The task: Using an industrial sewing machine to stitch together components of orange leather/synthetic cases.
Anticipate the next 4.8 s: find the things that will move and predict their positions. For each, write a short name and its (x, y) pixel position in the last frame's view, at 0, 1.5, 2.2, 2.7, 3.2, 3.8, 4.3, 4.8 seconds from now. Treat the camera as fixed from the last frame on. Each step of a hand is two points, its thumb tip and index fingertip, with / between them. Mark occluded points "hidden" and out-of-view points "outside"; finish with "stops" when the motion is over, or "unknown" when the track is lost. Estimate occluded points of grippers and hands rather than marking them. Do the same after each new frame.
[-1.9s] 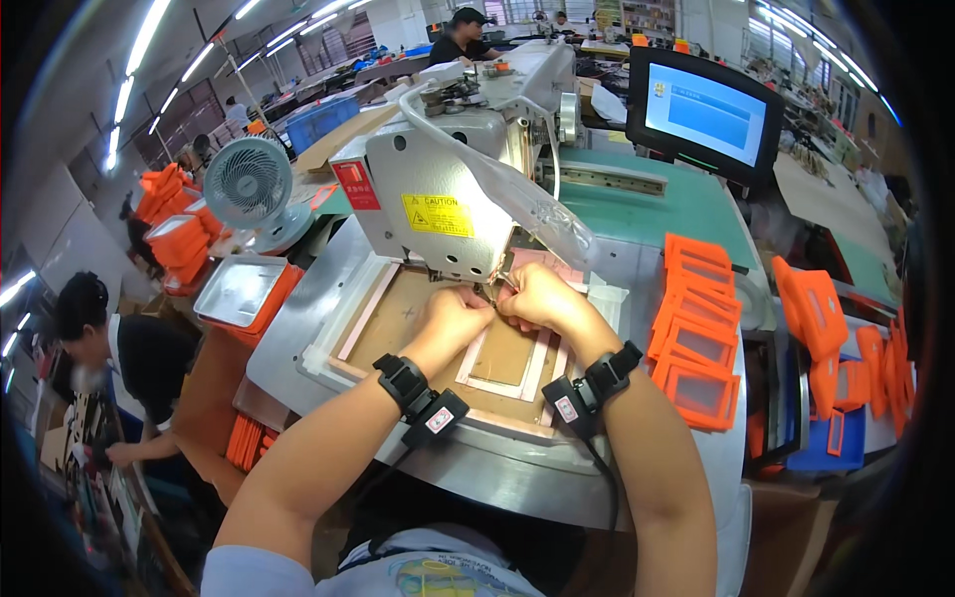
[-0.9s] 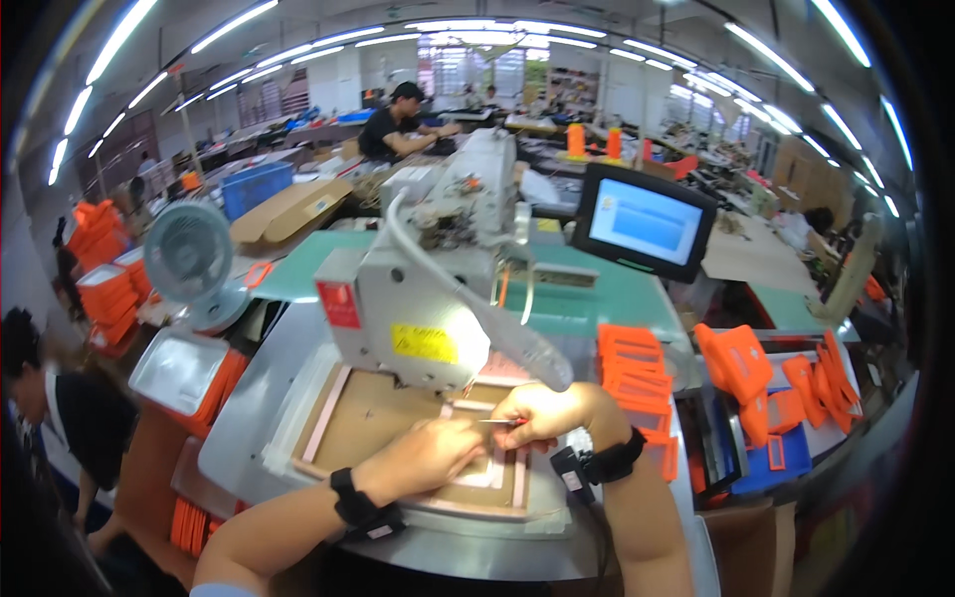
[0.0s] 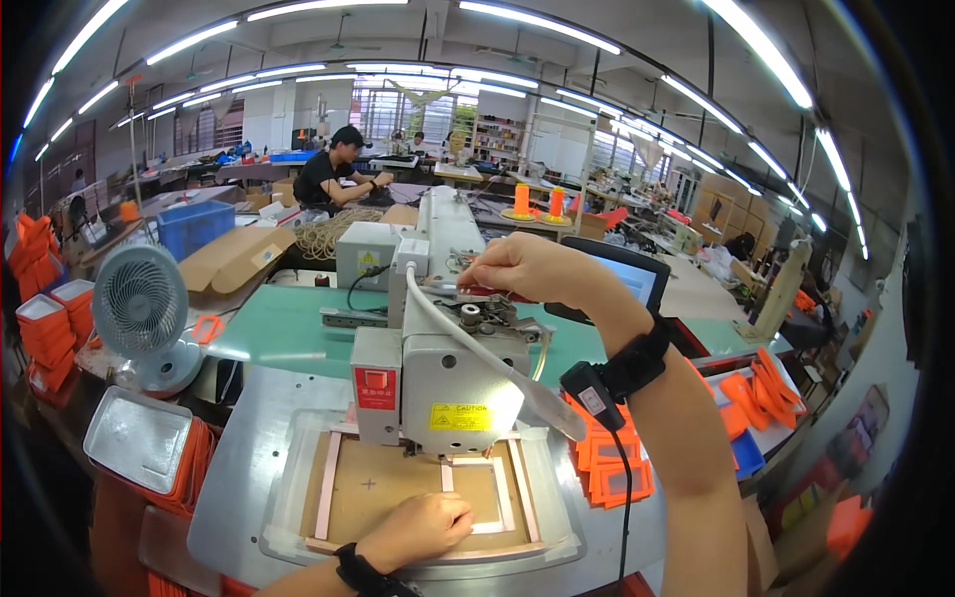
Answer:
right hand: (472, 278)/(467, 284) (648, 349)/(643, 320) (591, 318)/(572, 282) (592, 319)/(573, 284) (563, 388)/(554, 376) (463, 465)/(454, 452) (629, 349)/(636, 306) (599, 359)/(600, 328)

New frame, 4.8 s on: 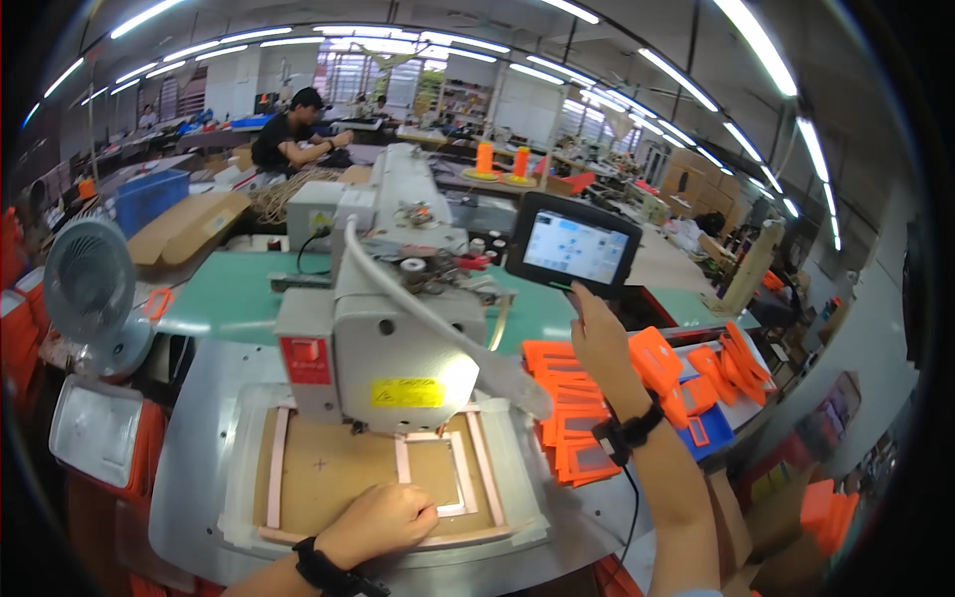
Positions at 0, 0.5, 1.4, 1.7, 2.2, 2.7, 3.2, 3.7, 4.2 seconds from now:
orange-framed clear label window: (592, 460) (592, 460) (592, 460) (592, 460) (592, 460) (592, 460) (596, 460) (452, 459) (443, 474)
left hand: (431, 509)/(419, 516) (463, 550)/(460, 550) (396, 479)/(397, 466) (412, 512)/(413, 506) (271, 358)/(281, 359) (272, 448)/(281, 417) (393, 496)/(403, 481) (392, 501)/(410, 483) (395, 499)/(412, 484)
right hand: (570, 327)/(571, 294) (424, 442)/(415, 428) (431, 460)/(426, 451) (427, 552)/(423, 548) (575, 571)/(555, 554) (614, 467)/(630, 439) (615, 461)/(622, 440) (464, 424)/(455, 417) (438, 454)/(425, 430)

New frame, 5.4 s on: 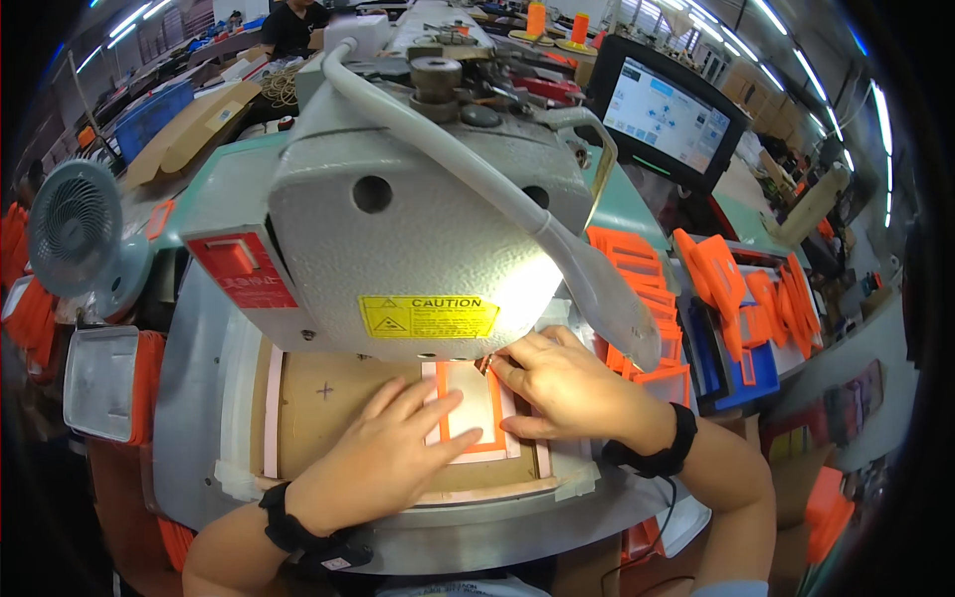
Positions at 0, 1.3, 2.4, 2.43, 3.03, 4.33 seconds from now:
orange case shell with silver lining: hidden hidden (668, 486) (667, 484) (766, 471) (409, 417)
left hand: (437, 464)/(473, 429) (443, 465)/(473, 445) (426, 466)/(468, 444) (424, 466)/(467, 444) (425, 491)/(479, 474) (263, 469)/(260, 445)
right hand: (507, 426)/(496, 366) (504, 436)/(494, 372) (650, 545)/(661, 536) (643, 545)/(654, 538) (748, 548)/(752, 534) (607, 444)/(601, 411)

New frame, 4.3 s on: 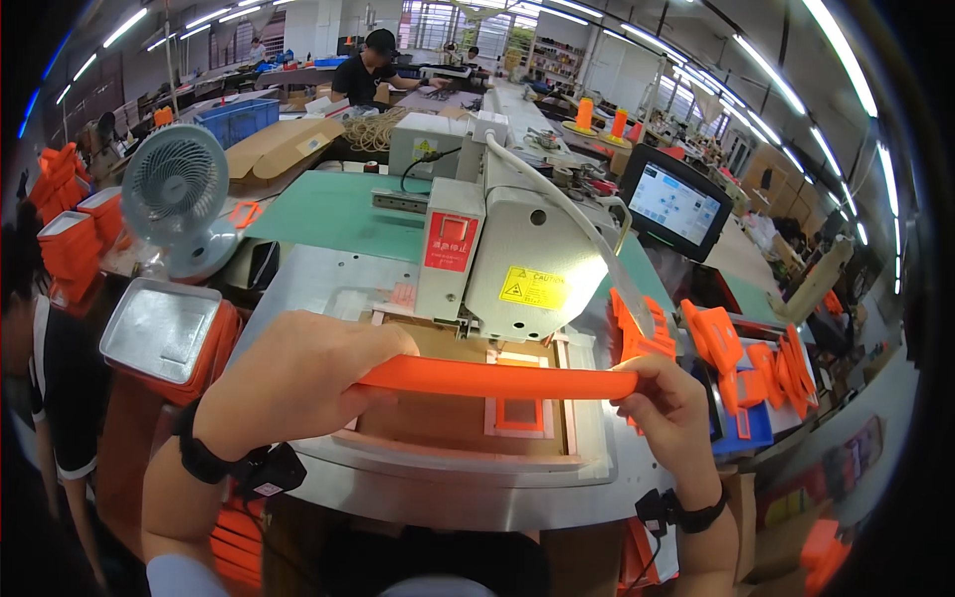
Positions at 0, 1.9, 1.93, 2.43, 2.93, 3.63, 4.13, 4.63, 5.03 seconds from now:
orange case shell with silver lining: (485, 379) (464, 390) (464, 392) (468, 389) (483, 382) (480, 375) (464, 387) (483, 387) (487, 384)
left hand: (382, 388)/(394, 363) (398, 451)/(407, 437) (400, 452)/(408, 438) (453, 425)/(465, 381) (469, 416)/(486, 378) (475, 412)/(482, 384) (476, 432)/(480, 379) (465, 474)/(462, 373) (445, 468)/(452, 367)
right hand: (622, 405)/(618, 377) (572, 460)/(566, 444) (572, 461)/(565, 444) (564, 466)/(561, 442) (577, 455)/(570, 441) (575, 452)/(567, 435) (568, 464)/(567, 448) (588, 395)/(565, 375) (554, 389)/(555, 377)

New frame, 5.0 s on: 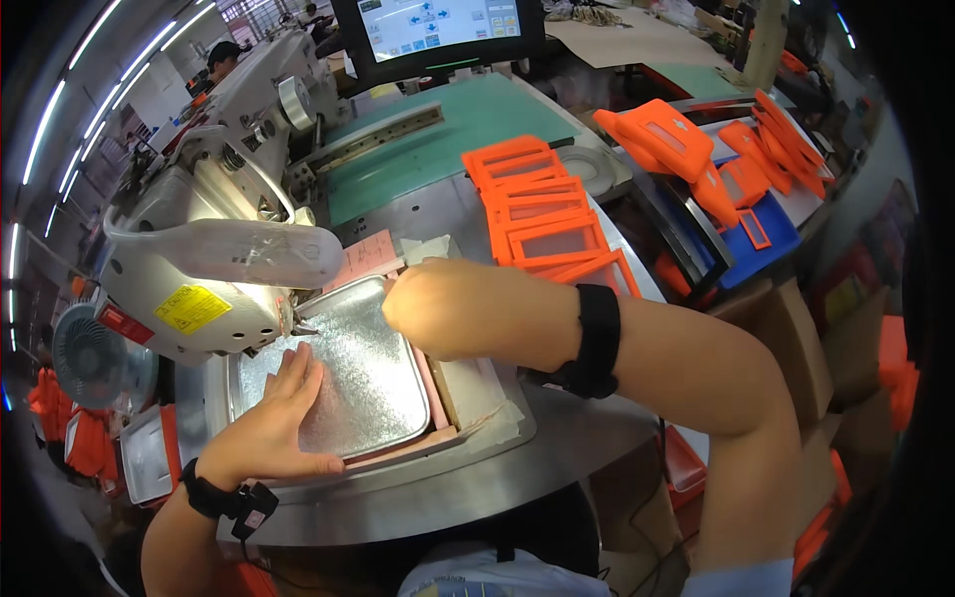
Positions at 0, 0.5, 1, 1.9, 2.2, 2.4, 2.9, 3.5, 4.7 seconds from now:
orange case shell with silver lining: (331, 373) (329, 381) (329, 388) (328, 384) (332, 374) (333, 366) (327, 383) (326, 394) (313, 398)
left hand: (341, 476)/(310, 365) (349, 467)/(319, 361) (377, 462)/(335, 357) (375, 461)/(329, 355) (351, 452)/(314, 349) (338, 451)/(305, 348) (368, 462)/(323, 357) (376, 458)/(325, 360) (361, 464)/(312, 369)
right hand: (416, 337)/(409, 323) (452, 409)/(442, 344) (464, 410)/(418, 291) (459, 407)/(414, 297) (444, 411)/(434, 335) (429, 408)/(421, 337) (452, 413)/(412, 298) (460, 422)/(413, 302) (443, 428)/(400, 312)

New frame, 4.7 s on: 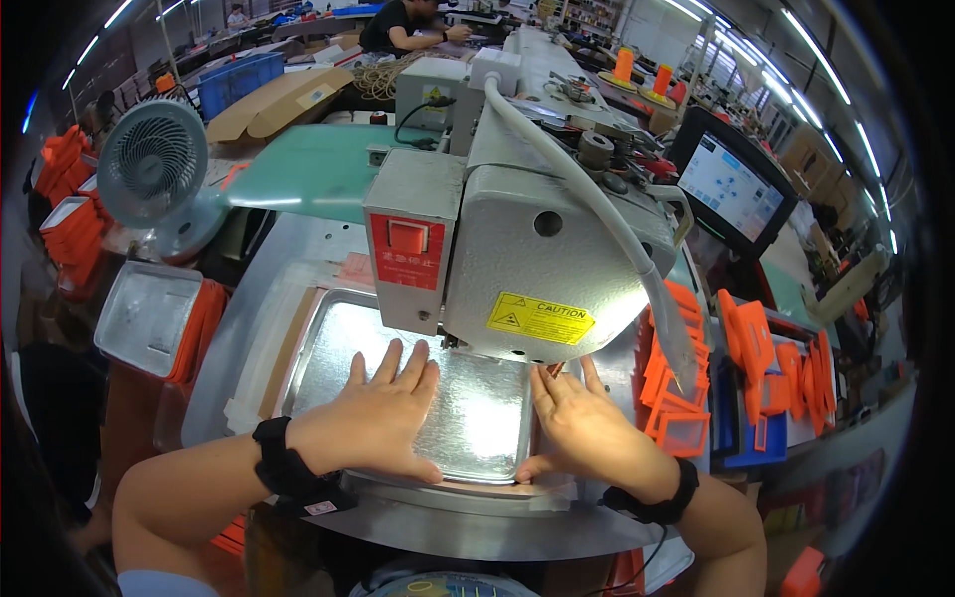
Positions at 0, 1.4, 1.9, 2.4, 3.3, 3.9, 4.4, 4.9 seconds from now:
orange case shell with silver lining: (413, 393) (421, 354) (443, 358) (445, 343) (412, 385) (309, 388) (157, 366) (251, 310)
left hand: (430, 474)/(423, 365) (438, 397)/(439, 354) (478, 399)/(467, 359) (467, 392)/(460, 331) (299, 366)/(300, 334) (312, 467)/(298, 430) (167, 468)/(170, 454) (253, 411)/(250, 402)
right hand: (520, 477)/(540, 370) (515, 375)/(518, 297) (551, 401)/(548, 314) (545, 403)/(544, 311) (518, 422)/(539, 382) (444, 434)/(445, 397) (412, 484)/(395, 468) (536, 351)/(536, 357)

